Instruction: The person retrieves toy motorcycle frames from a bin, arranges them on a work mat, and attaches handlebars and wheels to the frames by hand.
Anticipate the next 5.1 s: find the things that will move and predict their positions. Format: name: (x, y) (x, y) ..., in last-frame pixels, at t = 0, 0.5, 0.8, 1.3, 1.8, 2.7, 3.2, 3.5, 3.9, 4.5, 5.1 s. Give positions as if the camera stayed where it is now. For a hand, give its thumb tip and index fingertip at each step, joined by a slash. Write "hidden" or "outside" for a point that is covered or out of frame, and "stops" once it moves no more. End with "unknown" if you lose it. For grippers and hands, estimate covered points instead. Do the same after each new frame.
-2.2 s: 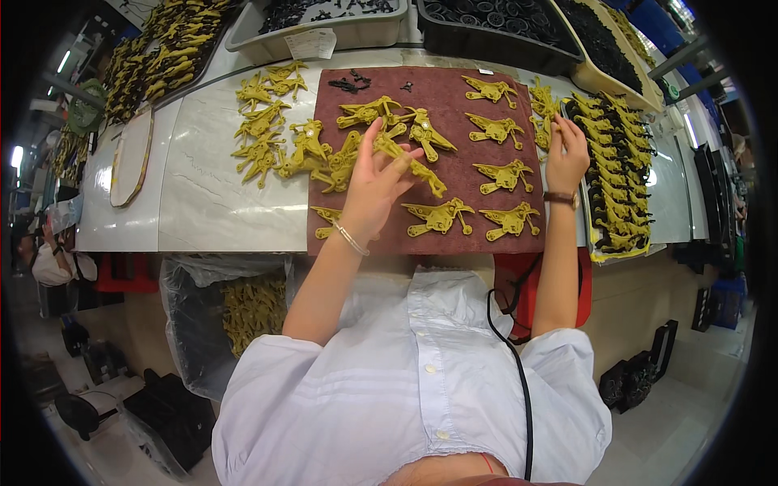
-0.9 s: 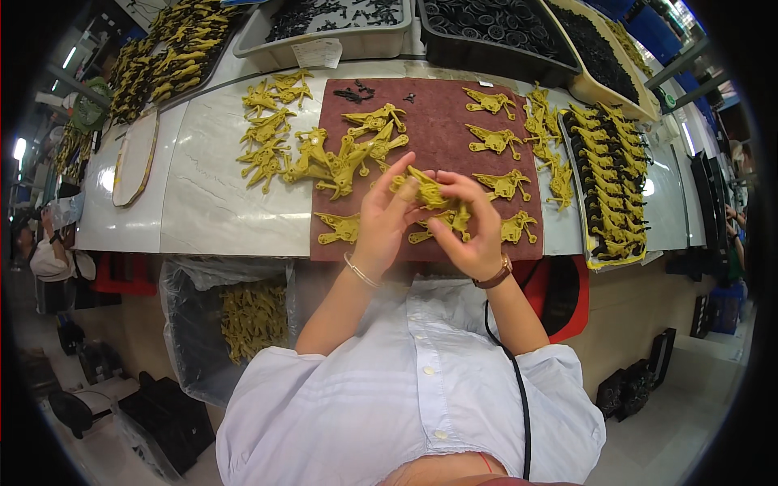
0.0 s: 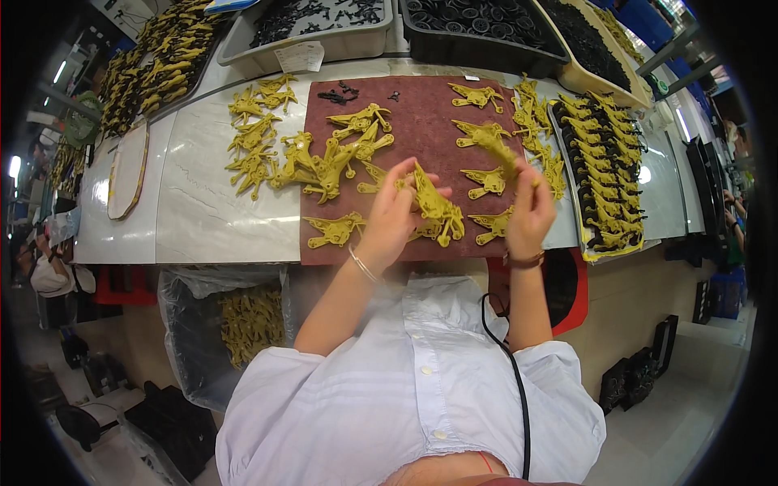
yellow toy motorcycle frame half: (435, 205) (430, 149) (412, 140) (417, 146) (425, 145) stops
yellow toy motorcycle frame half: (368, 146) (368, 146) (368, 134) (367, 116) (388, 147) (429, 118) (416, 116) stops
yellow toy motorcycle frame half: (368, 142) (368, 142) (369, 132) (371, 115) (392, 154) (565, 125) hidden hidden hidden hidden hidden
yellow toy motorcycle frame half: (360, 122) (360, 122) (360, 122) (360, 122) (360, 122) (360, 122) (360, 116) (362, 147) (364, 146) (382, 213) (376, 239)
yellow toy motorcycle frame half: (361, 118) (361, 118) (361, 118) (361, 118) (361, 118) (361, 118) (359, 113) (363, 145) (359, 148) (378, 220) (381, 250)
left hand: (411, 185)/(415, 161) (424, 135)/(418, 122) (397, 127)/(393, 109) (377, 136)/(362, 112) (372, 133)/(387, 134) (423, 104)/(407, 89) (358, 131)/(360, 106) (357, 128)/(353, 107) (369, 153)/(364, 131) (380, 223)/(379, 187) (366, 236)/(371, 206)
right hand: (523, 174)/(518, 164) (487, 149)/(489, 115) (426, 164)/(418, 131) (431, 160)/(419, 126) (420, 182)/(413, 169) (559, 141)/(560, 129) (485, 142)/(487, 123) (434, 159)/(431, 136) (446, 173)/(444, 152) (417, 240)/(408, 218) (412, 291)/(407, 274)

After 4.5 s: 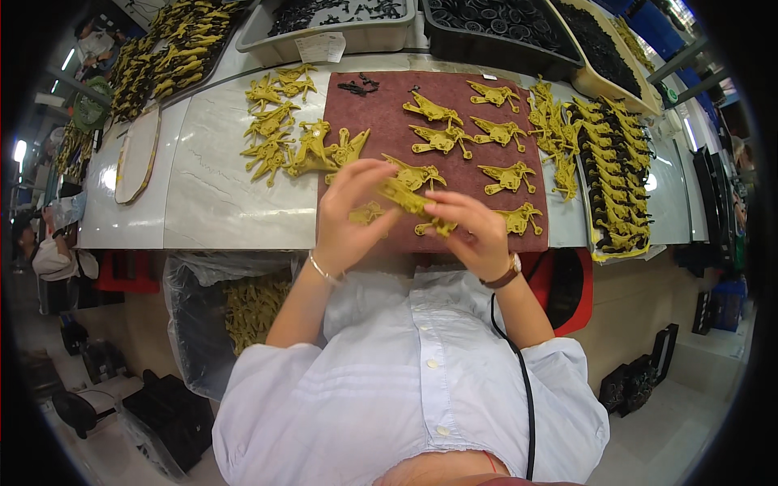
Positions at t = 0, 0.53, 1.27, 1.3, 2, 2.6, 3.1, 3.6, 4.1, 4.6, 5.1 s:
yellow toy motorcycle frame half: (407, 199) (395, 228) (424, 167) (416, 157) (383, 131) (383, 131) (383, 131) (383, 131) (383, 131) (383, 131) (389, 136)
yellow toy motorcycle frame half: (412, 200) (405, 236) (560, 149) (573, 146) (570, 146) hidden hidden hidden hidden hidden hidden
bunch of yellow toy motorcycle frames: (325, 151) (325, 151) (325, 151) (325, 151) (331, 151) (303, 141) (200, 255) (218, 289) (276, 316) hidden hidden
left hand: (398, 213)/(399, 176) (383, 226)/(388, 196) (407, 155)/(401, 131) (399, 144)/(392, 121) (360, 167)/(333, 131) (320, 161)/(304, 143) (185, 272)/(188, 247) (196, 306)/(206, 289) (294, 319)/(288, 318) (331, 229)/(330, 207) (370, 145)/(398, 125)
right hand: (434, 231)/(427, 208) (426, 282)/(422, 264) (545, 179)/(547, 162) (560, 176)/(566, 158) (561, 177)/(569, 159) (560, 189)/(568, 174) (531, 177)/(535, 161) (519, 171)/(524, 154) (496, 178)/(499, 157) (438, 237)/(441, 200) (427, 190)/(425, 167)

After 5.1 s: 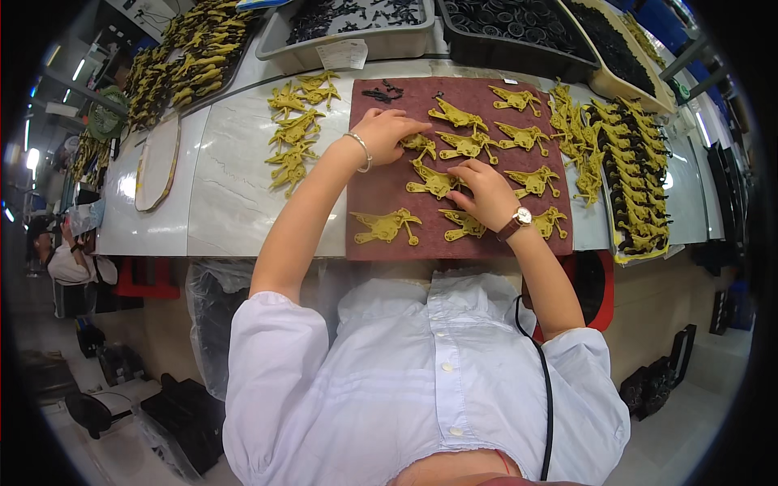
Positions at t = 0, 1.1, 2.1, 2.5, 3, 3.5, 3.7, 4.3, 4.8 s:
yellow toy motorcycle frame half: (436, 183) (395, 175) (388, 175) stops
yellow toy motorcycle frame half: (468, 145) (460, 159) (459, 171) stops
yellow toy motorcycle frame half: (416, 142) (386, 124) (386, 124) (386, 124) (391, 123) stops
small bunch of black handlebars: (383, 92) (383, 92) (383, 92) (379, 99) (402, 66) (416, 75) (414, 80) (411, 86) (414, 90)
black toy handlebar: hidden hidden hidden hidden hidden hidden hidden (391, 88) (396, 108)
left hand: (397, 152)/(424, 131) (391, 195)/(401, 168) (344, 150)/(341, 136) (366, 141)/(364, 129) (385, 133)/(380, 106) (387, 139)/(387, 117) (388, 115)/(386, 101) (379, 94)/(383, 93) (390, 127)/(383, 108)
right hand: (455, 196)/(453, 173) (464, 175)/(458, 157) (410, 96)/(411, 80) (380, 107)/(372, 94) (402, 63)/(394, 62) (405, 78)/(408, 77) (403, 92)/(405, 86) (405, 99)/(403, 94) (405, 111)/(408, 108)

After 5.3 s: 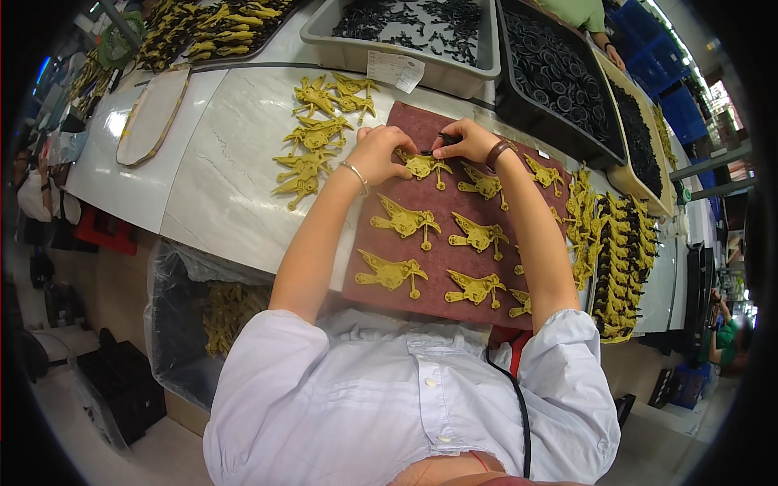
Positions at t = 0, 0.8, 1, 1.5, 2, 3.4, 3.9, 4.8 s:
small bunch of black handlebars: (449, 141) (451, 197) (449, 199) (468, 190) (469, 193) (449, 201) (451, 205) (450, 241)
left hand: (408, 175)/(410, 154) (393, 232)/(405, 204) (396, 236)/(405, 211) (410, 174)/(419, 149) (403, 179)/(414, 157) (401, 233)/(412, 205) (402, 233)/(427, 212) (380, 285)/(390, 259)
right hand: (436, 158)/(436, 152) (431, 211)/(430, 201) (430, 216)/(432, 204) (466, 173)/(460, 177) (465, 182)/(457, 183) (432, 209)/(431, 201) (439, 210)/(433, 199) (427, 254)/(428, 242)

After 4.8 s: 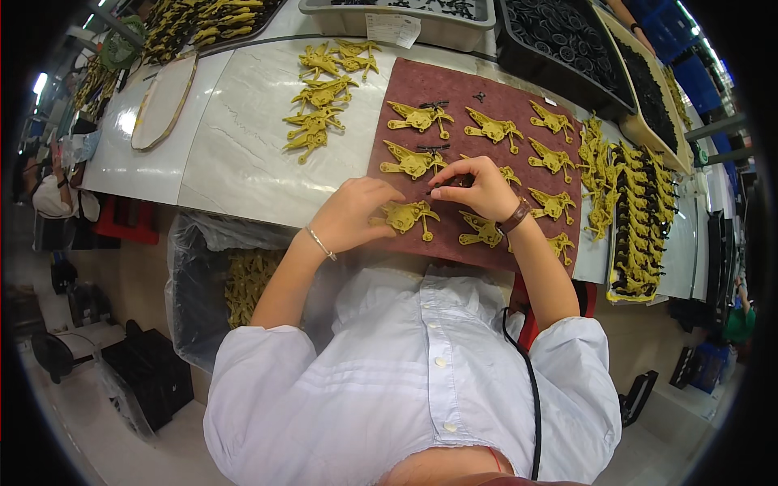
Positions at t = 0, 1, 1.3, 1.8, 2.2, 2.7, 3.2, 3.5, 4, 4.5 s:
small bunch of black handlebars: (458, 181) (443, 185) (454, 181) (473, 175) (523, 193) hidden hidden hidden hidden hidden
black toy handlebar: (433, 194) (418, 191) (414, 198) stops
black toy handlebar: hidden hidden hidden hidden (522, 193) (501, 214) (493, 216) (498, 215) stops
left hand: (391, 230)/(400, 202) (390, 228)/(394, 208) (391, 228)/(402, 206) (393, 226)/(426, 207) (401, 231)/(435, 206) (480, 242)/(488, 228) (480, 235)/(508, 222) (482, 236)/(505, 223) (432, 147)/(440, 122) (373, 19)/outside
right hand: (437, 197)/(438, 186) (431, 196)/(422, 187) (426, 199)/(417, 192) (458, 187)/(447, 167) (521, 204)/(519, 193) (509, 218)/(505, 209) (510, 217)/(504, 211) (512, 215)/(505, 207) (493, 66)/(487, 59) (524, 98)/(525, 70)

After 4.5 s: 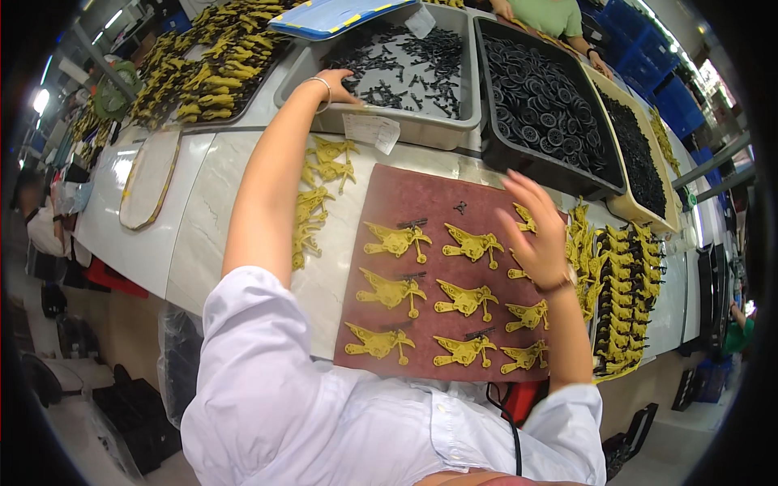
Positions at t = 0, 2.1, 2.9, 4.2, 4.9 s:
left hand: (357, 105)/(346, 73) (395, 204)/(400, 193) (398, 208)/(403, 183) (370, 192)/(368, 171) (372, 199)/(372, 179)
right hand: (507, 218)/(511, 186) (610, 255)/(612, 245) (610, 177)/(609, 173) (617, 185)/(616, 182) (644, 148)/(642, 135)

